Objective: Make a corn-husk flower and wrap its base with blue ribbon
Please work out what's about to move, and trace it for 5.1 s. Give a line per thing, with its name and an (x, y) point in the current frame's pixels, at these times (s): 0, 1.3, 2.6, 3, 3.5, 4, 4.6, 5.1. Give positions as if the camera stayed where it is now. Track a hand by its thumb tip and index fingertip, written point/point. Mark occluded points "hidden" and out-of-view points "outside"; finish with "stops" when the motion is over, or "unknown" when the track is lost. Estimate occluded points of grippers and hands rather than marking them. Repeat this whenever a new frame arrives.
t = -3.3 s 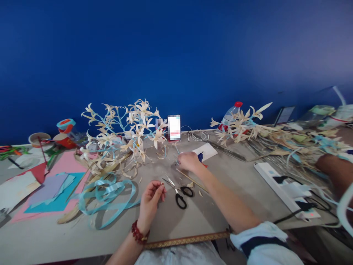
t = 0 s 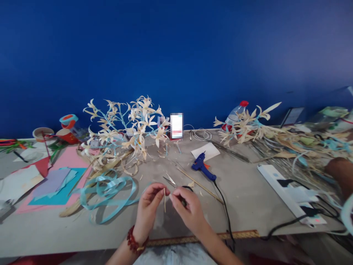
thin corn-husk strip: (165, 202) (165, 193) (166, 195) (165, 195) (166, 196) hidden hidden hidden
left hand: (164, 190)/(164, 187) (160, 187)/(161, 186) (161, 191)/(161, 185) (160, 192)/(160, 185) (161, 194)/(160, 187) (163, 197)/(165, 189) stops
right hand: (172, 196)/(173, 204) (175, 201)/(174, 209) (171, 198)/(172, 207) (170, 198)/(166, 200) (171, 200)/(168, 204) (173, 201)/(171, 207) (173, 203)/(170, 210) (173, 204)/(169, 206)

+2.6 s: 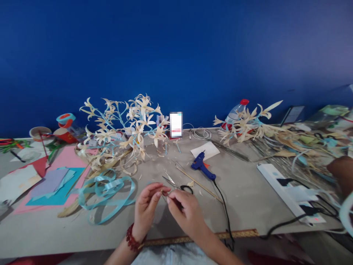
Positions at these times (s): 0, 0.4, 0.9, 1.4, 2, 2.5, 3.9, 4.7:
small corn-husk flower core: (163, 194) (162, 194) (163, 194) (165, 196) (165, 198) stops
left hand: (160, 191)/(160, 185) (159, 192)/(159, 185) (160, 194)/(158, 187) (162, 197)/(164, 190) (161, 200)/(164, 187) (163, 198)/(163, 195) (163, 197)/(164, 199) (163, 198)/(166, 199)
right hand: (170, 199)/(171, 207) (169, 198)/(165, 201) (170, 201)/(167, 204) (172, 202)/(170, 208) (172, 204)/(169, 210) (172, 205)/(167, 207) stops

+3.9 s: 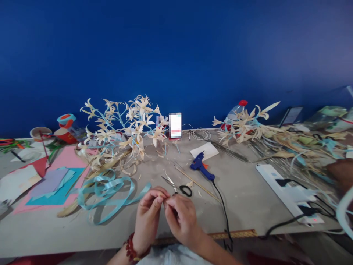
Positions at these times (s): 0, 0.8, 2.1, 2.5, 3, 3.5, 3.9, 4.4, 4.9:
small corn-husk flower core: (163, 200) (163, 198) (162, 192) (162, 190) (168, 196) (169, 194) (169, 195) (171, 193) (169, 189)
left hand: (161, 196)/(163, 199) (162, 198)/(164, 198) (162, 193)/(164, 193) (163, 190)/(166, 197) (171, 197)/(170, 203) (169, 195)/(171, 202) (169, 195)/(171, 205) (169, 197)/(172, 201) (166, 194)/(169, 195)
right hand: (169, 206)/(165, 210) (169, 206)/(167, 209) (168, 201)/(164, 201) (172, 191)/(168, 189) (170, 196)/(170, 198) (171, 191)/(170, 194) (170, 196)/(171, 196) (172, 191)/(172, 194) (181, 185)/(180, 177)

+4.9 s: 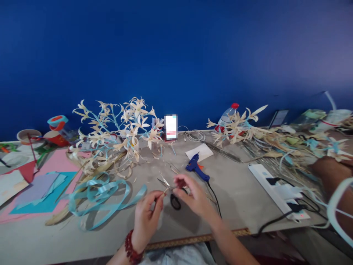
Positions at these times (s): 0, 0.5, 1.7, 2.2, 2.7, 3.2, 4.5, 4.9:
blue hot glue gun: (196, 167) (195, 166) hidden (185, 203) (184, 204) (185, 204) (201, 172) (199, 169)
small corn-husk flower core: (165, 191) (164, 190) (162, 185) (161, 185) (161, 185) (161, 185) (156, 192) (153, 195)
left hand: (161, 197)/(165, 197) (160, 195)/(163, 197) (160, 186)/(163, 192) (160, 186)/(162, 193) (159, 188)/(162, 194) (159, 188)/(161, 194) (153, 192)/(155, 201) (152, 195)/(155, 203)
right hand: (177, 186)/(176, 178) (197, 172)/(198, 166) unknown

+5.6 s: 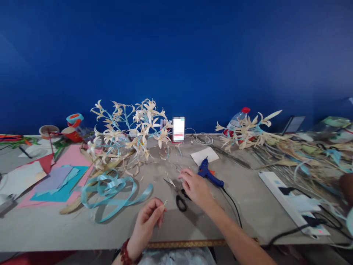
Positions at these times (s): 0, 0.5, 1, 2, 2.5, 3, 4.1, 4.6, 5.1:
small corn-husk flower core: (165, 203) (162, 198) (162, 189) (167, 190) (166, 190) (166, 190) (168, 199) stops
curled corn-husk petal: hidden (163, 155) (171, 168) (170, 185) (169, 186) (170, 187) (172, 198) stops
left hand: (163, 204)/(163, 213) (159, 199)/(160, 208) (159, 191)/(161, 199) (166, 190)/(167, 199) (165, 190)/(167, 200) (164, 191)/(165, 201) (162, 204)/(169, 202) (164, 205)/(170, 204) (165, 204)/(172, 204)
right hand: (187, 181)/(177, 178) (162, 159)/(162, 154) (171, 170)/(169, 168) (173, 185)/(173, 189) (172, 186)/(171, 189) (171, 189)/(169, 186) (175, 201)/(171, 197) (177, 200)/(174, 200) (177, 199)/(174, 199)

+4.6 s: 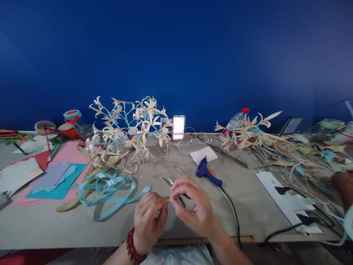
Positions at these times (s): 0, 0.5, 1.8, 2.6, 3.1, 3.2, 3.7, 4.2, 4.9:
small corn-husk flower core: (169, 199) (169, 199) (168, 191) (167, 193) (173, 202) (173, 201) (174, 204) (175, 205) (172, 200)
curled corn-husk petal: (173, 198) (173, 197) (173, 188) (167, 190) (176, 201) (178, 201) (180, 204) (183, 208) (170, 196)
left hand: (163, 203)/(170, 203) (164, 203)/(171, 203) (166, 192)/(168, 201) (169, 197)/(169, 206) (171, 201)/(174, 210) (172, 201)/(174, 211) (173, 202)/(174, 211) (174, 206)/(173, 215) (173, 204)/(172, 214)
right hand: (177, 199)/(174, 199) (177, 198)/(174, 198) (183, 187)/(183, 182) (188, 187)/(186, 193) (176, 200)/(175, 198) (177, 199)/(176, 199) (176, 202)/(174, 200) (176, 207)/(174, 202) (175, 203)/(174, 201)

